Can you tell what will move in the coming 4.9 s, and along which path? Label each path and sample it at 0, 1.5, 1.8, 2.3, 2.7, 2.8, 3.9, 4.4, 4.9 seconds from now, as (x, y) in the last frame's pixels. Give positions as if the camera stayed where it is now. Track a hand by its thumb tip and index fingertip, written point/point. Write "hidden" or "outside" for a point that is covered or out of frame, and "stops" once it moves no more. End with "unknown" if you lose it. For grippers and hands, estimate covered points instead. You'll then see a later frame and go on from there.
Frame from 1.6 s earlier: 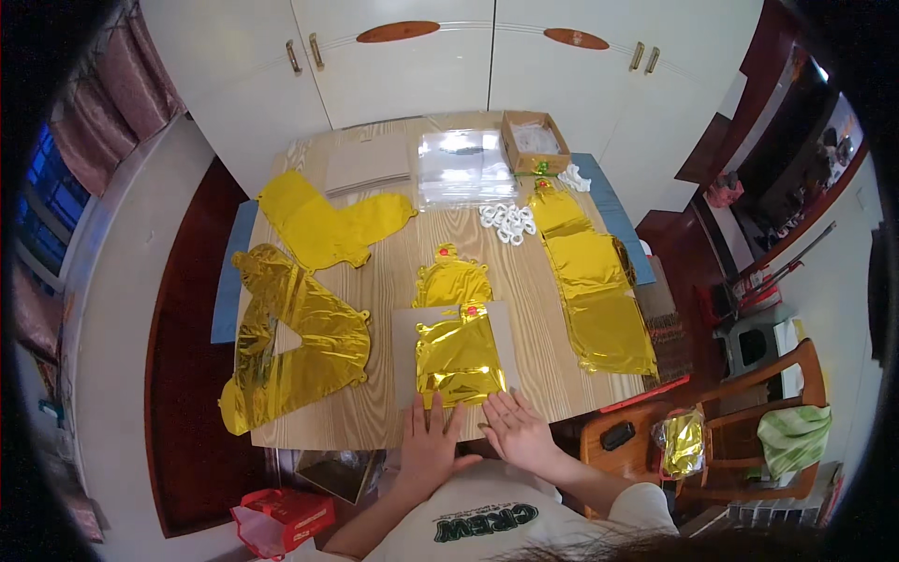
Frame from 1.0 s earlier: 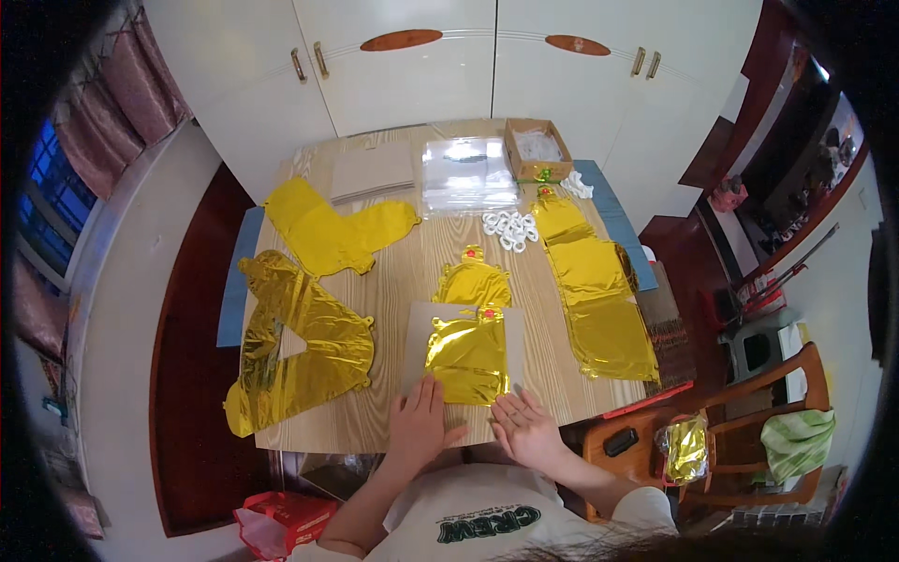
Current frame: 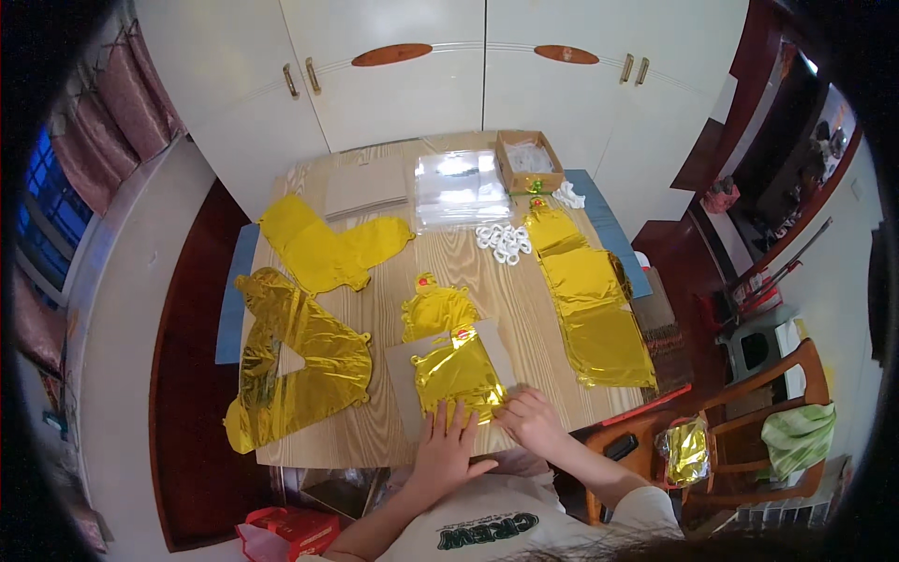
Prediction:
printed cardboard insert card with gray back: (454, 378) (461, 373) (522, 293) (545, 303) stops
right hand: (500, 424)/(503, 417) (489, 322)/(490, 319) (573, 263)/(576, 262) (545, 312)/(551, 301) (482, 353)/(489, 329) (485, 352)/(489, 330) (475, 380)/(483, 341) (469, 355)/(478, 318) (428, 398)/(414, 367)

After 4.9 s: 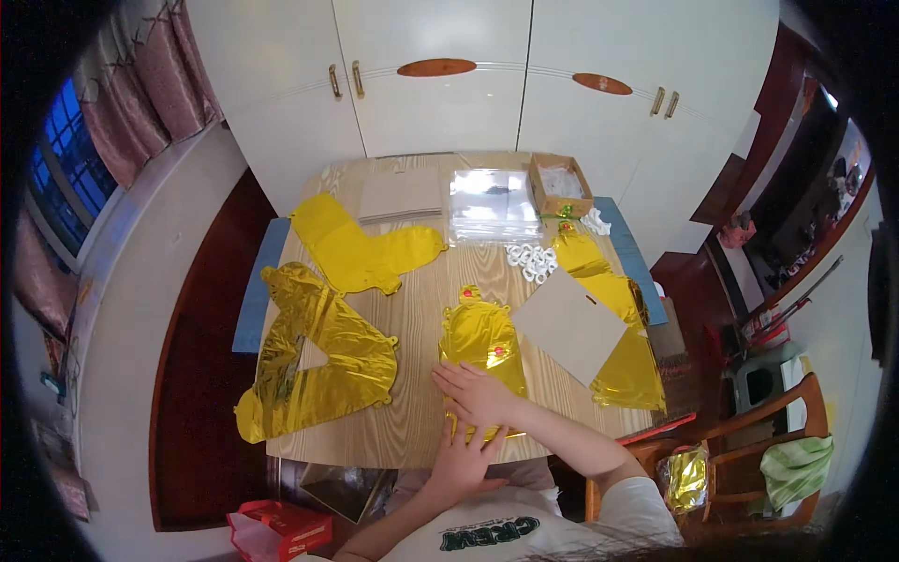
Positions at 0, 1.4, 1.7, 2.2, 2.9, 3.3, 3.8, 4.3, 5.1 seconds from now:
right hand: (446, 405)/(435, 374) (444, 357)/(453, 355) (448, 357)/(454, 356) (444, 358)/(452, 354) (443, 355)/(451, 355) (446, 355)/(452, 355) (445, 356)/(452, 352) (445, 356)/(452, 351) (450, 349)/(454, 344)

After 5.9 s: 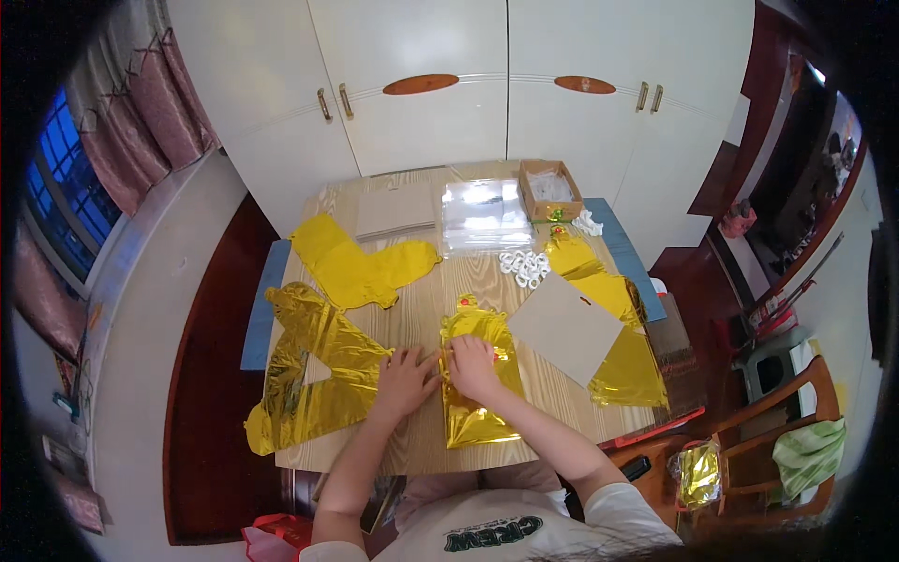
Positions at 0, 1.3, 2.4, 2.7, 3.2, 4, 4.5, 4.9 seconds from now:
folded gold foil balloons: (480, 377) (478, 377) (483, 375) (481, 374) (479, 372) (474, 352) (472, 348) (475, 342)
printed cardboard insert card with gray back: (565, 327) (565, 327) (564, 327) (562, 325) (564, 306) (486, 425) stops
left hand: (439, 379)/(438, 353) (442, 393)/(438, 366) (490, 479)/(489, 440) (493, 483)/(490, 441) (493, 480)/(490, 440) (472, 456)/(471, 433) (481, 452)/(472, 423) (493, 439)/(482, 404)
right hand: (449, 357)/(449, 346) (464, 429)/(467, 391) (547, 367)/(559, 316) (564, 339)/(583, 287) (586, 283)/(591, 272) (486, 480)/(476, 461) (498, 358)/(508, 330) (506, 361)/(507, 333)

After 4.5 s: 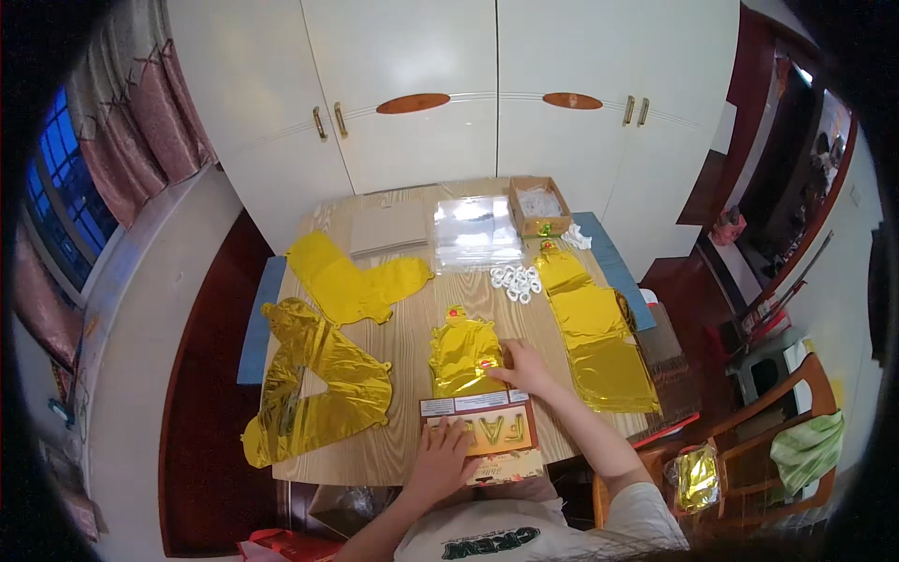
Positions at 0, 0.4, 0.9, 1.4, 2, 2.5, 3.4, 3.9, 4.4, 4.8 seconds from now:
folded gold foil balloons: (466, 361) (469, 355) (467, 352) (468, 349) (466, 348) (469, 349) (463, 393) (467, 404) (469, 347) (466, 346)
left hand: (477, 462)/(468, 434) (488, 449)/(477, 415) (497, 443)/(490, 405) stops
right hand: (492, 370)/(501, 343) (499, 374)/(500, 346) (497, 364)/(499, 336) (485, 346)/(489, 333) (491, 354)/(492, 350) (499, 354)/(502, 349) (499, 393)/(495, 386) (500, 416)/(495, 412) (492, 337)/(503, 337) (492, 338)/(502, 340)

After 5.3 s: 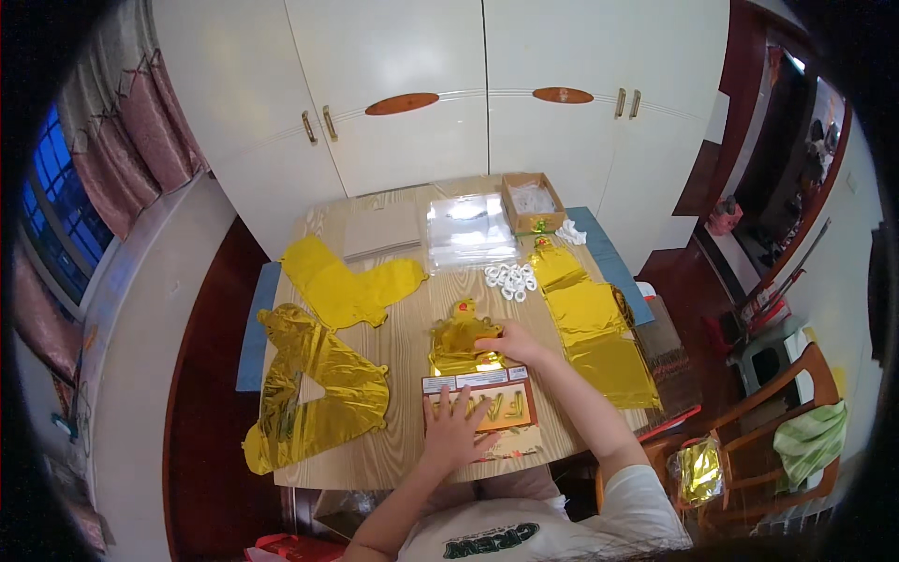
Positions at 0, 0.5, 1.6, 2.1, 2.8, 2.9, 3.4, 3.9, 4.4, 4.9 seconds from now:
folded gold foil balloons: (465, 346) (468, 395) (480, 408) (482, 442) (481, 453) (482, 452) (475, 448) (476, 445) stops
printed cardboard insert card with gray back: (481, 419) (481, 419) (480, 428) (478, 458) stops
right hand: (477, 341)/(477, 332) (493, 401)/(487, 395) (498, 425)/(491, 417) (501, 461)/(495, 452) (488, 437)/(483, 411) (489, 437)/(485, 412) (493, 438)/(493, 405) (495, 438)/(494, 405) (497, 439)/(496, 403) (494, 456)/(496, 412)

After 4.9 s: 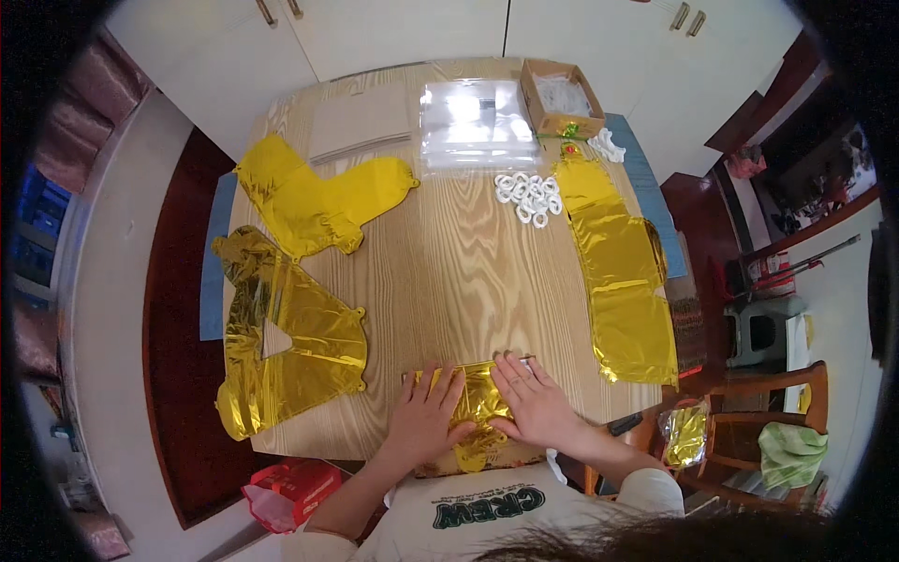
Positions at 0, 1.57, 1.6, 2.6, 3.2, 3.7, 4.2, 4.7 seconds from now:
left hand: (472, 427)/(457, 375) (473, 397)/(491, 358) (474, 396)/(491, 358) (472, 390)/(492, 353) (478, 397)/(495, 362) (484, 416)/(505, 396) (484, 416)/(503, 401) (482, 433)/(501, 406)
right hand: (491, 421)/(498, 368) (477, 439)/(479, 405) (477, 435)/(479, 405) (479, 425)/(473, 411) (487, 464)/(477, 434) (500, 454)/(483, 432) (504, 381)/(495, 356) (498, 390)/(497, 351)

